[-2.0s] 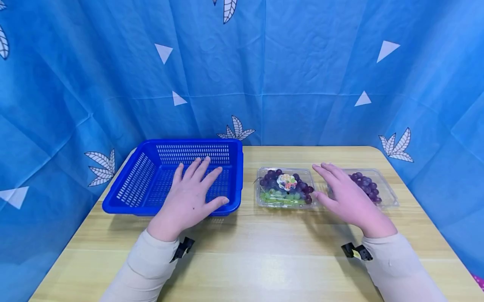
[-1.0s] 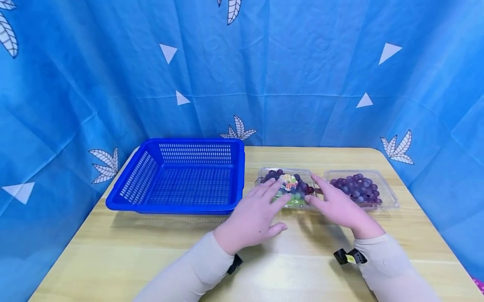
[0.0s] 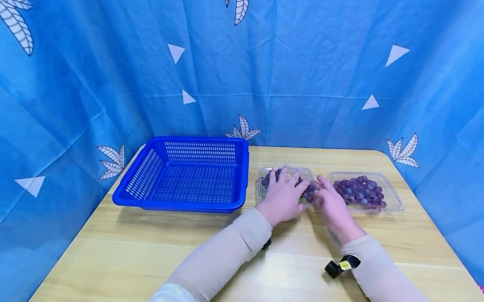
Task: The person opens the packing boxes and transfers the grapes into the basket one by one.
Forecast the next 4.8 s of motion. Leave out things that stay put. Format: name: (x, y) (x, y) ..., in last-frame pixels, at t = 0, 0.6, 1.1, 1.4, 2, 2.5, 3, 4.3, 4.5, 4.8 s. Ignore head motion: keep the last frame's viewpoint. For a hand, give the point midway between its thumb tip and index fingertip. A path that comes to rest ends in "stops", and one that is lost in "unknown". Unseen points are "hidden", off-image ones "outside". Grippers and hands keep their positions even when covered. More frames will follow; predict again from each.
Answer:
left hand: (306, 194) (304, 192) (304, 187) (306, 187) (302, 187) (295, 186) (292, 184) (298, 197) (297, 197) (296, 191)
right hand: (316, 184) (313, 192) (308, 191) (309, 191) stops

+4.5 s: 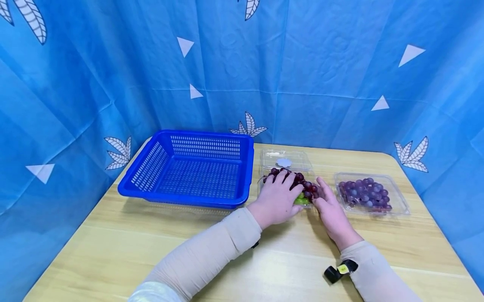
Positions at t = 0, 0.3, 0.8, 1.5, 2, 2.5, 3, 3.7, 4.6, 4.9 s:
clear plastic clamshell box with sticker: (288, 178) (288, 179) (287, 179) (288, 180) (289, 180) (288, 181) (282, 185) (282, 187) (286, 186) (288, 185)
bunch of dark red grapes: (292, 181) (292, 181) (293, 183) (294, 184) (295, 183) (294, 184) (291, 187) (292, 188) (294, 174) (291, 154)
left hand: (301, 197) (300, 191) (297, 181) (293, 178) (294, 170) (298, 171) (297, 183) (303, 184) (303, 173) (296, 147)

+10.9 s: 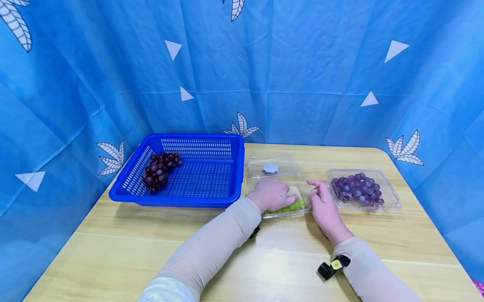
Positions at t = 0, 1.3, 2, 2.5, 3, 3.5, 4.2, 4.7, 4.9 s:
clear plastic clamshell box with sticker: (277, 185) (286, 179) stops
bunch of green grapes: (284, 205) (286, 189) (288, 190) (288, 181) (288, 177) (259, 146) (196, 140) (189, 160) (188, 165)
left hand: (288, 198) (291, 186) (286, 194) (288, 184) (288, 182) (262, 147) (197, 137) (187, 158) (183, 158)

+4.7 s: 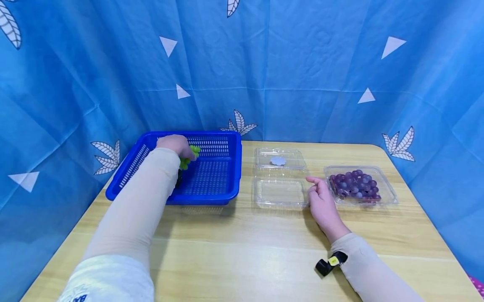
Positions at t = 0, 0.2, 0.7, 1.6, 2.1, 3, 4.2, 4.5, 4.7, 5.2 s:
clear plastic clamshell box with sticker: (280, 178) (280, 178) (280, 178) (278, 176) (275, 175) (273, 174) (274, 172) (268, 169) (265, 166) (265, 166)
bunch of green grapes: (186, 159) (185, 163) (183, 172) (181, 174) stops
left hand: (184, 156) (180, 156) (178, 162) (184, 165) (182, 165) (206, 145) (292, 196) (285, 193) (282, 189) (287, 184)
right hand: (307, 183) (307, 183) (307, 184) (302, 182) (301, 180) (298, 178) (350, 154) (367, 153) (373, 156) (380, 172)

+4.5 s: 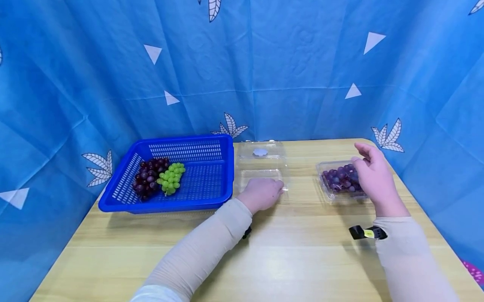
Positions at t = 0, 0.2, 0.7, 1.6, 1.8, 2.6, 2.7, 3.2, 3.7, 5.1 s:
clear plastic box of purple grapes: (350, 180) (350, 180) (348, 180) (318, 179) stops
left hand: (278, 192) (276, 188) (279, 183) (325, 185) (324, 184) (331, 183) (331, 182) (333, 182) (333, 181) (327, 178)
right hand: (355, 148) (361, 150) (370, 165) (338, 166) (337, 165) (338, 169) (338, 170) (338, 178) stops

